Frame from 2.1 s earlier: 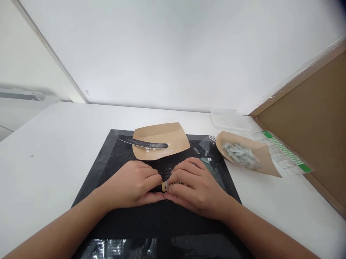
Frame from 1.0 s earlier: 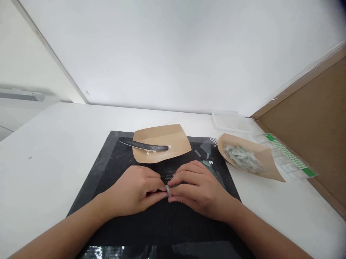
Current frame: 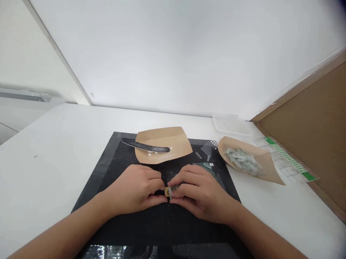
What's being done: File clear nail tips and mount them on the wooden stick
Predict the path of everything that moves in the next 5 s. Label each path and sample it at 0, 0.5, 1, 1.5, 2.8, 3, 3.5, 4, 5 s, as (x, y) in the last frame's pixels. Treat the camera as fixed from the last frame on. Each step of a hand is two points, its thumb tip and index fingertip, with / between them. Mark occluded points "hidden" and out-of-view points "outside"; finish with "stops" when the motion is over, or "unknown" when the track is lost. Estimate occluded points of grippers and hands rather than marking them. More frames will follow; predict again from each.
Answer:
wooden stick with metal pegs: (179, 191) (186, 190) stops
clear nail tip: hidden (210, 165) (206, 165) (203, 165) hidden hidden (181, 192) (179, 189) (179, 191)
left hand: (166, 196)/(160, 192) (165, 189)/(161, 194) (153, 178)/(175, 167) (160, 182)/(177, 178) (180, 197)/(181, 195) (180, 195)/(177, 190) (170, 184)/(182, 172) (170, 188)/(177, 189) (172, 192)/(181, 193)
right hand: (173, 199)/(175, 197) (219, 149)/(216, 152) (209, 165)/(210, 161) (206, 164)/(205, 164) (179, 210)/(185, 193) (181, 201)/(183, 192) (180, 205)/(185, 188) (178, 201)/(182, 184) (177, 200)/(181, 185)

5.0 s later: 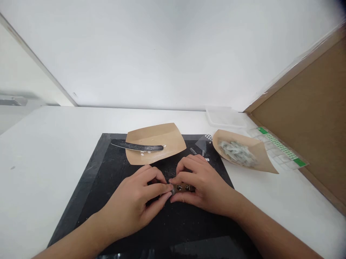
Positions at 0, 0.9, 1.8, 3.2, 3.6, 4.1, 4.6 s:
left hand: (165, 193)/(175, 193) (166, 194)/(175, 190) (167, 192)/(173, 194) (164, 195)/(172, 188) (165, 195)/(172, 187) (164, 195)/(169, 190) (163, 196)/(167, 195)
right hand: (171, 200)/(175, 184) (173, 198)/(175, 192) (173, 193)/(181, 200) (175, 199)/(177, 192) (175, 200)/(175, 191) (174, 205)/(177, 194) (173, 209)/(177, 194)

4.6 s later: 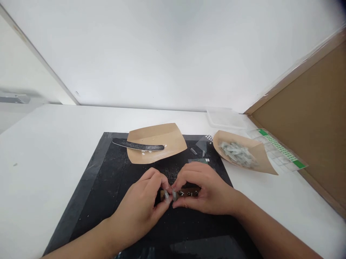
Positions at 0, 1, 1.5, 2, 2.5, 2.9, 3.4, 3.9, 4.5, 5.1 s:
clear nail tip: (175, 196) (174, 196) (174, 194) (174, 193) hidden hidden hidden (173, 192) (176, 184) (175, 167)
left hand: (164, 195)/(168, 194) (165, 195)/(168, 194) (167, 195)/(167, 197) (165, 198)/(168, 198) (166, 194)/(160, 200) (166, 195)/(160, 199) (164, 195)/(162, 198) (165, 195)/(162, 198) (167, 194)/(165, 198) (169, 198)/(174, 198)
right hand: (173, 208)/(178, 193) (175, 213)/(180, 200) (175, 204)/(182, 199) (176, 203)/(178, 198) (178, 195)/(186, 206) (177, 195)/(184, 205) (173, 196)/(184, 201) (175, 202)/(182, 196) (181, 187)/(184, 188) (184, 168)/(181, 168)

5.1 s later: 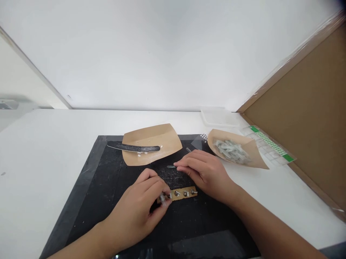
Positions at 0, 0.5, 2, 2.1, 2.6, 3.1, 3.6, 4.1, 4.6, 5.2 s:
left hand: (166, 197)/(170, 197) (170, 204)/(171, 194) (163, 193)/(165, 191) (163, 193)/(165, 191) (162, 192)/(165, 191) (162, 192)/(165, 190) (163, 195)/(165, 193) stops
right hand: (179, 167)/(176, 167) (195, 151)/(189, 140) (178, 188)/(178, 184) (178, 188)/(177, 184) (179, 187)/(179, 189) (178, 186)/(176, 190) (179, 185)/(180, 187) (182, 188)/(183, 187) (190, 193)/(185, 194) (192, 199)/(182, 193)

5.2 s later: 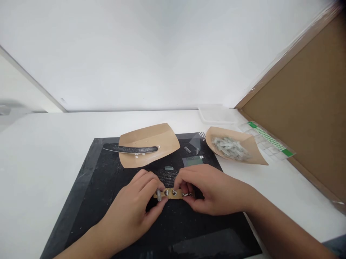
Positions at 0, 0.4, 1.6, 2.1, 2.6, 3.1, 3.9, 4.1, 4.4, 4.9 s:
small metal nail holder peg: (175, 192) (175, 192) (175, 192) (175, 192) (174, 190) (168, 203) (170, 207) (170, 208) (174, 188) (172, 187)
left hand: (162, 196)/(164, 195) (162, 196)/(163, 195) (162, 195)/(163, 195) (162, 195)/(163, 195) (163, 196)/(164, 195) (166, 204)/(172, 193) (166, 206)/(174, 203) (167, 206)/(173, 202) (165, 198)/(164, 191) (163, 194)/(168, 193)
right hand: (191, 200)/(181, 194) (177, 210)/(180, 192) (192, 197)/(190, 189) (193, 194)/(187, 188) (176, 191)/(167, 183) (172, 204)/(171, 171) (170, 220)/(171, 197) (170, 213)/(170, 199) (176, 191)/(172, 189) (175, 190)/(172, 187)

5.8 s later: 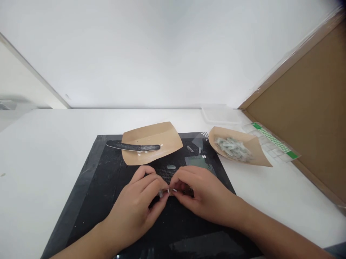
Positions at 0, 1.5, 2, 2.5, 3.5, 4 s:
right hand: (177, 191)/(175, 191) (175, 193)/(167, 176) (174, 197)/(169, 185) (173, 213)/(166, 179) (178, 195)/(176, 205) (171, 203)/(179, 203)

